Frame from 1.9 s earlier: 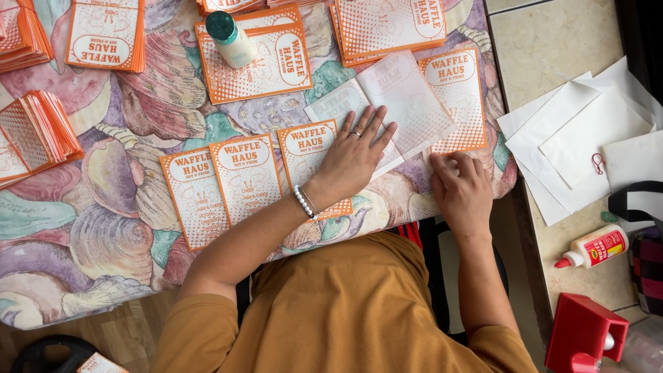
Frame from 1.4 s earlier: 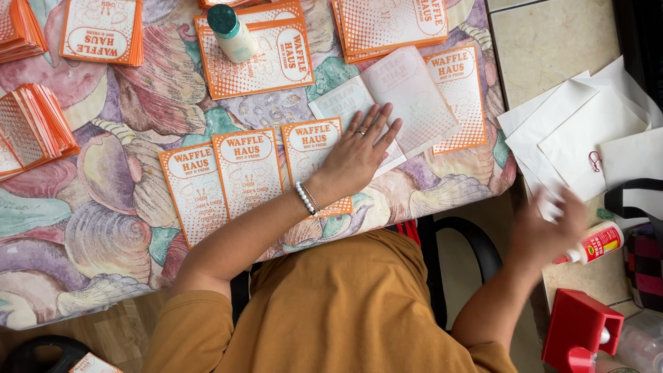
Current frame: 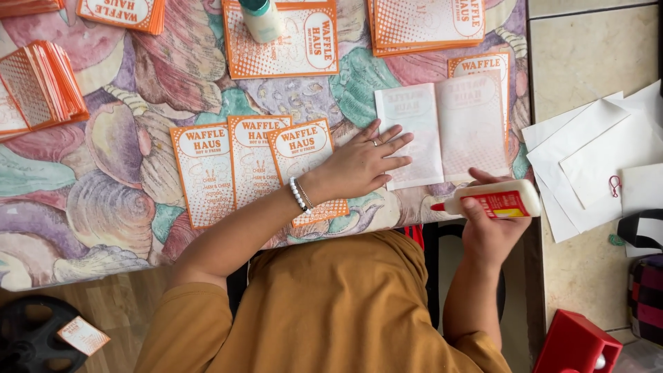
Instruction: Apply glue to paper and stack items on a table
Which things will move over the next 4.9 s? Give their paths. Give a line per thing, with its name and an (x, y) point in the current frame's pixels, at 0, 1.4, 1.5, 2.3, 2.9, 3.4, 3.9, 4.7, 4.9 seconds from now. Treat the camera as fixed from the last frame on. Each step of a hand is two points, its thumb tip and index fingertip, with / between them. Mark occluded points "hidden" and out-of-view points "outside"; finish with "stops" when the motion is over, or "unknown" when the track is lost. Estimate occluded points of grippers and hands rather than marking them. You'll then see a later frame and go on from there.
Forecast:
white glue bottle with red cap: (493, 201) (452, 180) (435, 186) (475, 182) (500, 180) (481, 182) (488, 179) (464, 181) (471, 179)
right hand: (461, 198)/(494, 181) (435, 161)/(450, 167) (415, 166)/(426, 171) (460, 161)/(475, 169) (488, 159)/(510, 169) (464, 161)/(484, 169) (474, 158)/(489, 168) (440, 160)/(464, 164) (455, 159)/(470, 166)

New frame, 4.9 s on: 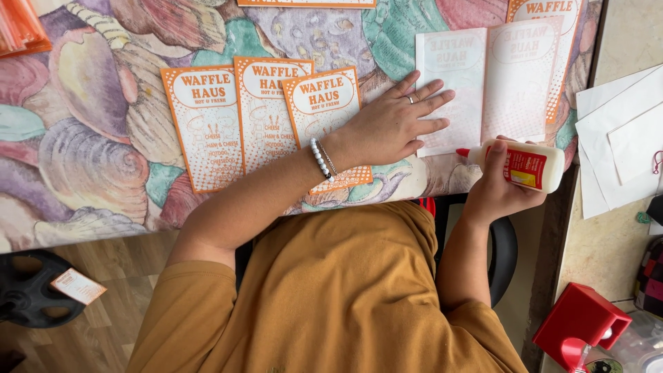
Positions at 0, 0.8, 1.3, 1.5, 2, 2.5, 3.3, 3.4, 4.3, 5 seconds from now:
white glue bottle with red cap: (519, 164) (615, 184) (587, 178) (519, 161) (473, 150) (466, 149) (497, 147) (520, 147) (538, 153) (547, 148)
orange and white Waffle Haus paper wrapper: (484, 88) (441, 67) (461, 70) (463, 72) (474, 70) (472, 66) (464, 65) stops
left hand: (421, 141)/(448, 123) (421, 115)/(457, 100) (430, 111)/(449, 99) (406, 137)/(415, 114) (412, 136)/(424, 114) (410, 130)/(423, 111) (405, 129)/(415, 109) stops
right hand: (504, 140)/(520, 148) (611, 160)/(634, 174) (581, 155)/(600, 164) (489, 146)/(527, 146) (440, 133)/(470, 132) (435, 129)/(462, 130) (469, 127)/(492, 132) (495, 126)/(518, 131) (521, 131)/(538, 139) (531, 127)/(544, 134)

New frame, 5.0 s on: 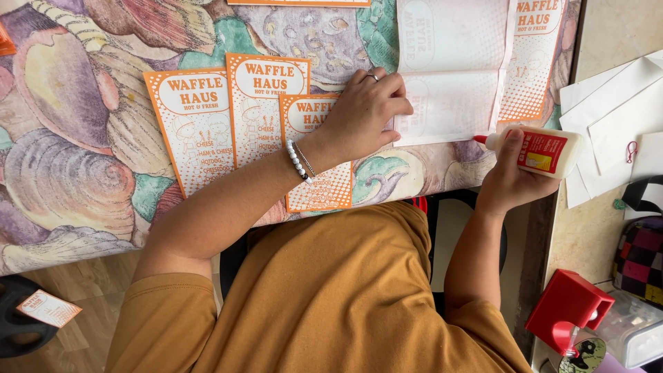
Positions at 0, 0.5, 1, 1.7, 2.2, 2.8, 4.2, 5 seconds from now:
white glue bottle with red cap: (536, 150) (528, 153) (539, 156) (550, 161) (544, 165) (597, 226) (631, 266) (631, 266)
orange and white Waffle Haus paper wrapper: (451, 70) (452, 71) (453, 71) (447, 76) (441, 80) (432, 83) (431, 185) (472, 196)
left hand: (397, 137)/(404, 115) (397, 138)/(406, 115) (396, 139)/(405, 115) (391, 136)/(396, 123) (385, 142)/(393, 125) (398, 102)/(377, 20) (411, 211)/(410, 176) (443, 178)/(442, 169)
right hand: (520, 131)/(532, 137) (513, 132)/(527, 139) (525, 133)/(539, 142) (537, 138)/(547, 146) (530, 144)/(541, 149) (597, 211)/(609, 222) (453, 180)/(508, 101) (510, 181)/(630, 140)

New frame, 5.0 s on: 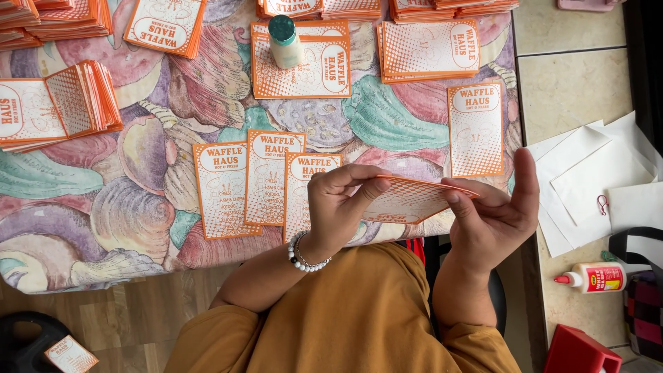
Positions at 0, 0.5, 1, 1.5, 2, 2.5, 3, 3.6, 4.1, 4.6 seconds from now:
orange and white Waffle Haus paper wrapper: (414, 199) (412, 202) (402, 207) (384, 205) (387, 193) (413, 193) (411, 189) (411, 191) (409, 188) (385, 186)
left hand: (386, 181)/(385, 175) (381, 181)/(382, 178) (380, 183)/(379, 181) (384, 184)/(385, 181) (332, 185)/(341, 166) (363, 170)/(363, 171) (358, 170)/(357, 169) (356, 168)/(360, 167) (356, 169)/(359, 167) (368, 167)/(373, 167)
right hand: (449, 191)/(525, 153) (448, 193)/(529, 153) (448, 191)/(509, 150) (401, 176)/(426, 154) (413, 190)/(450, 144) (461, 197)/(515, 144) (457, 179)/(499, 153) (461, 176)/(492, 151) (483, 173)/(514, 147) (395, 168)/(399, 169)

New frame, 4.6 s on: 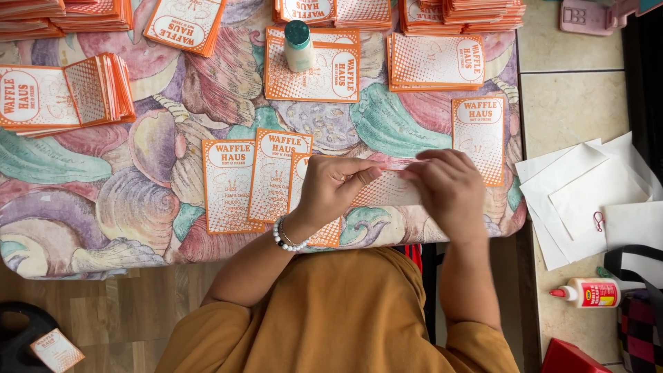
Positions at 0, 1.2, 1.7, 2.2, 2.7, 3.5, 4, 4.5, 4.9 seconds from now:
white glue bottle with red cap: (590, 293) (590, 293) (590, 293) (590, 293) (590, 293) (607, 293) (489, 222) (434, 207) (426, 210)
orange and white Waffle Haus paper wrapper: (396, 183) (481, 140) (488, 140) stops
orange and white Waffle Haus paper wrapper: (312, 200) (313, 189) (385, 183) (405, 167) (414, 153) (407, 148) stops
left hand: (378, 165)/(384, 166) (322, 230)/(324, 227) (375, 194)/(365, 197) (339, 201)/(309, 174) (394, 182)/(415, 178) (402, 192)/(422, 176) (406, 191)/(428, 173) stops
right hand: (403, 170)/(407, 171) (497, 140)/(518, 110) (411, 192)/(438, 167) (453, 177)/(492, 135) (498, 163)/(546, 125) (602, 282)/(610, 289) (473, 213)/(493, 206) (417, 206)/(438, 198) (407, 208)/(428, 199)

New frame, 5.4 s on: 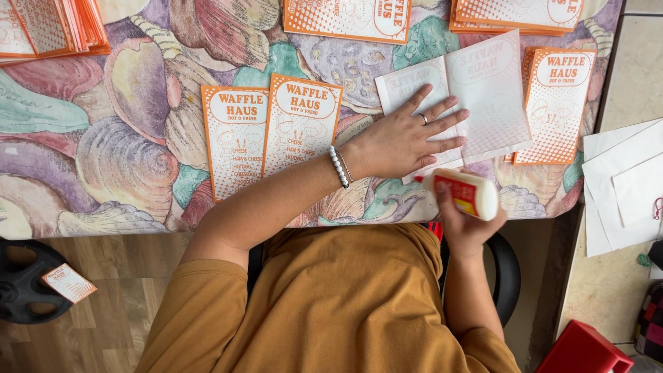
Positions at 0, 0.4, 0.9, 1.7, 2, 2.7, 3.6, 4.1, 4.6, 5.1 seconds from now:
white glue bottle with red cap: (462, 192) (496, 184) (506, 183) (451, 196) (494, 186) (549, 195) (571, 203) (554, 199) (601, 205) (565, 193)
orange and white Waffle Haus paper wrapper: (453, 108) (453, 107) (454, 106) (451, 106) (452, 106) (448, 108) (450, 112) (436, 160) (439, 124) (431, 105)
left hand: (434, 162)/(462, 143) (436, 161)/(463, 143) (439, 161)/(468, 139) (435, 161)/(461, 144) (436, 161)/(462, 144) (436, 165)/(466, 138) (415, 169)/(431, 136) (388, 160)/(408, 151) (418, 135)/(437, 90) (414, 128)/(441, 99)
right hand: (436, 183)/(461, 173) (472, 172)/(500, 168) (492, 171)/(513, 178) (426, 188)/(453, 178) (468, 175)/(499, 171) (532, 175)/(555, 174) (548, 184)/(571, 184) (535, 184)/(572, 177) (586, 190)/(602, 183) (554, 176)/(590, 178)

